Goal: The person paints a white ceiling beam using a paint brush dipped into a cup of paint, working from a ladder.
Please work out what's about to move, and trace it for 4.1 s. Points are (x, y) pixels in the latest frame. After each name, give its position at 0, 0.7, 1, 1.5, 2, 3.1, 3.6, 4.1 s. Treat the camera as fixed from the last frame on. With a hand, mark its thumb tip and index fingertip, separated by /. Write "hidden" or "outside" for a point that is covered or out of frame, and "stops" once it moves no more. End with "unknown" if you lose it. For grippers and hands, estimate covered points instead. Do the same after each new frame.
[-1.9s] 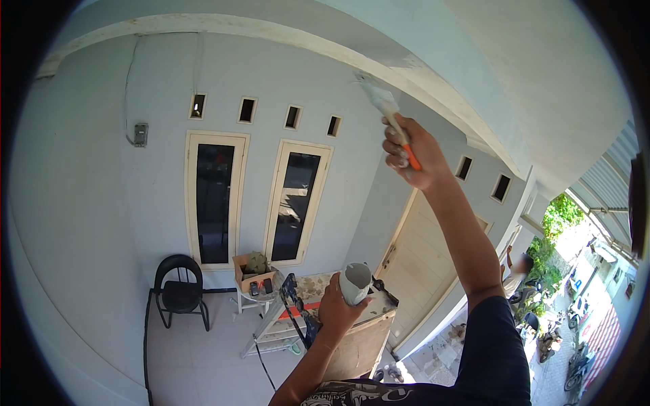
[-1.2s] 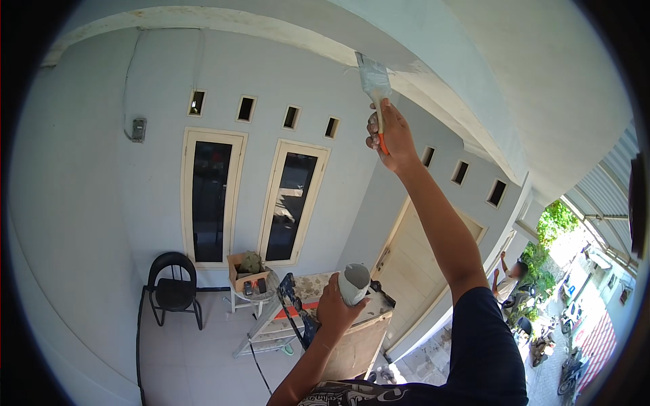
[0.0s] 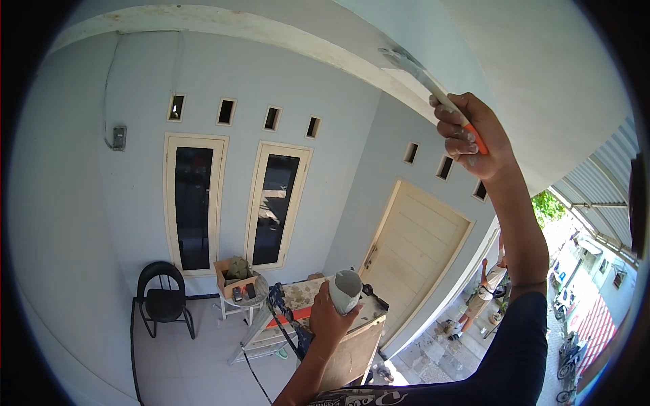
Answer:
paint brush with orange-tipped handle: (437, 91) (460, 99) (444, 114) (409, 138) (423, 118) (409, 114) (437, 123) (429, 123)
right hand: (451, 99)/(438, 108) (476, 109)/(466, 112) (461, 119)/(449, 129) (420, 141)/(410, 150) (434, 128)/(422, 131) (422, 122)/(409, 125) (451, 133)/(433, 134) (444, 132)/(429, 135)

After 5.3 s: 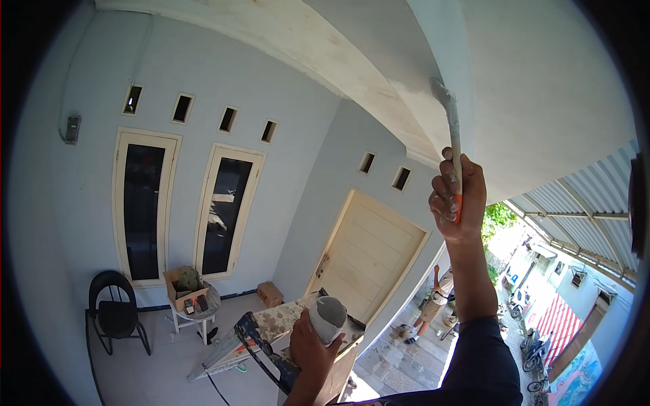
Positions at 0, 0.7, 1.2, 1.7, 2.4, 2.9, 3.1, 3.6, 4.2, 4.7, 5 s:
paint brush with orange-tipped handle: (455, 143) (442, 147) (410, 142) (418, 140) (416, 154) (424, 133) (428, 127) (413, 137) (408, 123) (409, 159) (425, 129)
right hand: (464, 155)/(448, 155) (450, 157)/(436, 160) (420, 147)/(406, 155) (426, 147)/(413, 153) (424, 162)/(410, 165) (432, 137)/(420, 141) (437, 133)/(425, 139) (419, 140)/(410, 148) (413, 122)/(404, 128) (416, 161)/(402, 162) (431, 131)/(419, 132)

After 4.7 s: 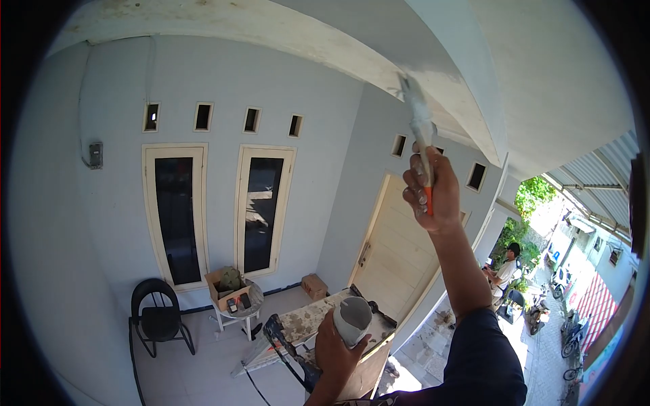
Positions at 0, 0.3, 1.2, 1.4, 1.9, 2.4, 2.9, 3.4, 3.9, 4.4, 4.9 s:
paint brush with orange-tipped handle: (421, 144) (436, 107) (422, 123) (444, 122) (454, 123) (459, 130) (481, 133) (479, 135) (469, 139) (460, 150) (435, 141)
right hand: (430, 145)/(414, 149) (444, 107)/(429, 111) (429, 127)/(417, 130) (453, 127)/(439, 128) (461, 127)/(450, 130) (467, 132)/(454, 135) (484, 133)/(473, 138) (487, 136)/(472, 135) (474, 143)/(461, 141) (465, 158)/(458, 159) (445, 148)/(440, 148)

